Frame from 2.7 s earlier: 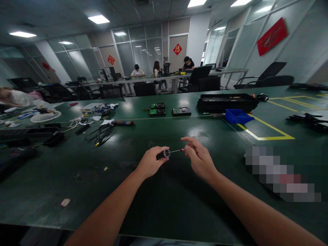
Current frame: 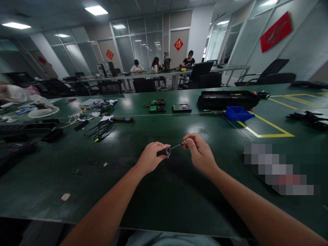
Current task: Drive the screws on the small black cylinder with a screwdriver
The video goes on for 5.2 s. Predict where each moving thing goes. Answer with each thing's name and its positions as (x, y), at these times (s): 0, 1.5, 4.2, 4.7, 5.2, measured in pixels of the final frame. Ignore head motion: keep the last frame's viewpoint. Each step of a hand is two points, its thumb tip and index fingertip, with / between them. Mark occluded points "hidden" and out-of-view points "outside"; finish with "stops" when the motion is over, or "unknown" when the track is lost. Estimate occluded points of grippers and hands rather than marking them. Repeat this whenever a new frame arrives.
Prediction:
small black cylinder with silver rim: (166, 152) hidden hidden (58, 140) (171, 149)
small red-handled screwdriver: (182, 143) (186, 141) (185, 141) (184, 141) (196, 144)
left hand: (167, 156)/(171, 146) (171, 159)/(173, 155) unknown
right hand: (187, 139)/(184, 140) (190, 137)/(187, 138) (189, 137)/(185, 138) (188, 137)/(184, 139) (197, 133)/(195, 137)

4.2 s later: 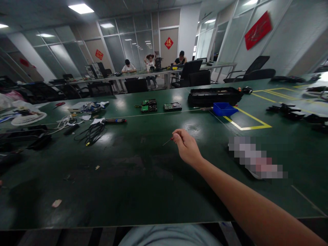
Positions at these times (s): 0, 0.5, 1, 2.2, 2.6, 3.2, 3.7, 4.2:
small black cylinder with silver rim: hidden (45, 147) (160, 147) (160, 153) (161, 153) (160, 153) (159, 148) (160, 150)
small red-handled screwdriver: (172, 139) (172, 139) (181, 141) (175, 144) (176, 146) (174, 144) (175, 139) (177, 140)
right hand: (175, 134)/(172, 136) (174, 135)/(172, 137) (181, 130)/(180, 134) (179, 141)/(176, 140) (179, 138)/(173, 137) (177, 138)/(173, 138) (181, 132)/(177, 134) (182, 132)/(179, 136)

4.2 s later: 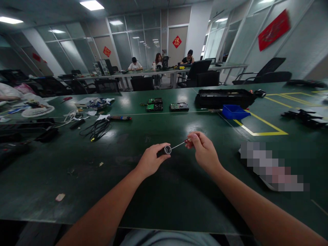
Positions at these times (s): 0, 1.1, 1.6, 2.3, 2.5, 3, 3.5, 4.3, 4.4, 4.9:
right hand: (191, 134)/(187, 138) (190, 138)/(185, 141) (184, 142)/(185, 146) (188, 139)/(182, 141) (188, 139)/(184, 138) (188, 135)/(184, 138) (191, 133)/(187, 137) (185, 136)/(185, 142) (184, 137)/(185, 143) (184, 140)/(182, 143)

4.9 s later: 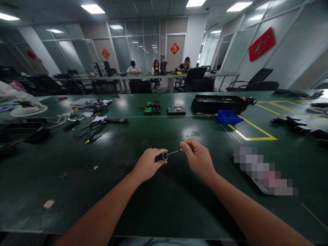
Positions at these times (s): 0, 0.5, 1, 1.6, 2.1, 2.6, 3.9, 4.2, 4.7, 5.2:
right hand: (181, 143)/(179, 147) (184, 143)/(181, 140) (188, 136)/(185, 141) (180, 144)/(186, 153) (183, 144)/(177, 146) (183, 145)/(181, 145) (179, 143)/(186, 154) (180, 147)/(178, 150) (182, 145)/(176, 143) (179, 146)/(176, 144)

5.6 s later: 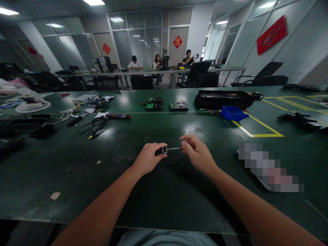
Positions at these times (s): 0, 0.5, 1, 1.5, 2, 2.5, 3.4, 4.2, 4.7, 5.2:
right hand: (182, 142)/(179, 141) (180, 142)/(181, 144) (183, 140)/(182, 142) (189, 133)/(185, 139) (183, 138)/(182, 144) (184, 139)/(181, 146) (184, 137)/(180, 145) (188, 134)/(186, 138) (185, 137)/(183, 140) (182, 141)/(182, 144)

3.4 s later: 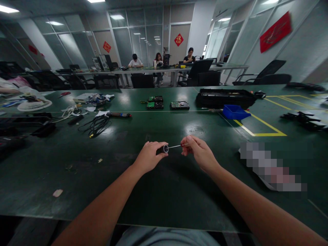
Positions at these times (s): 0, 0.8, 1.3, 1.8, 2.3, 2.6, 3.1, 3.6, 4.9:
right hand: (186, 136)/(181, 144) (189, 133)/(188, 137) (187, 135)/(184, 139) (184, 139)/(183, 143) (184, 138)/(183, 144) (183, 139)/(181, 143) (184, 138)/(182, 142) (185, 137)/(182, 140) (183, 138)/(187, 147)

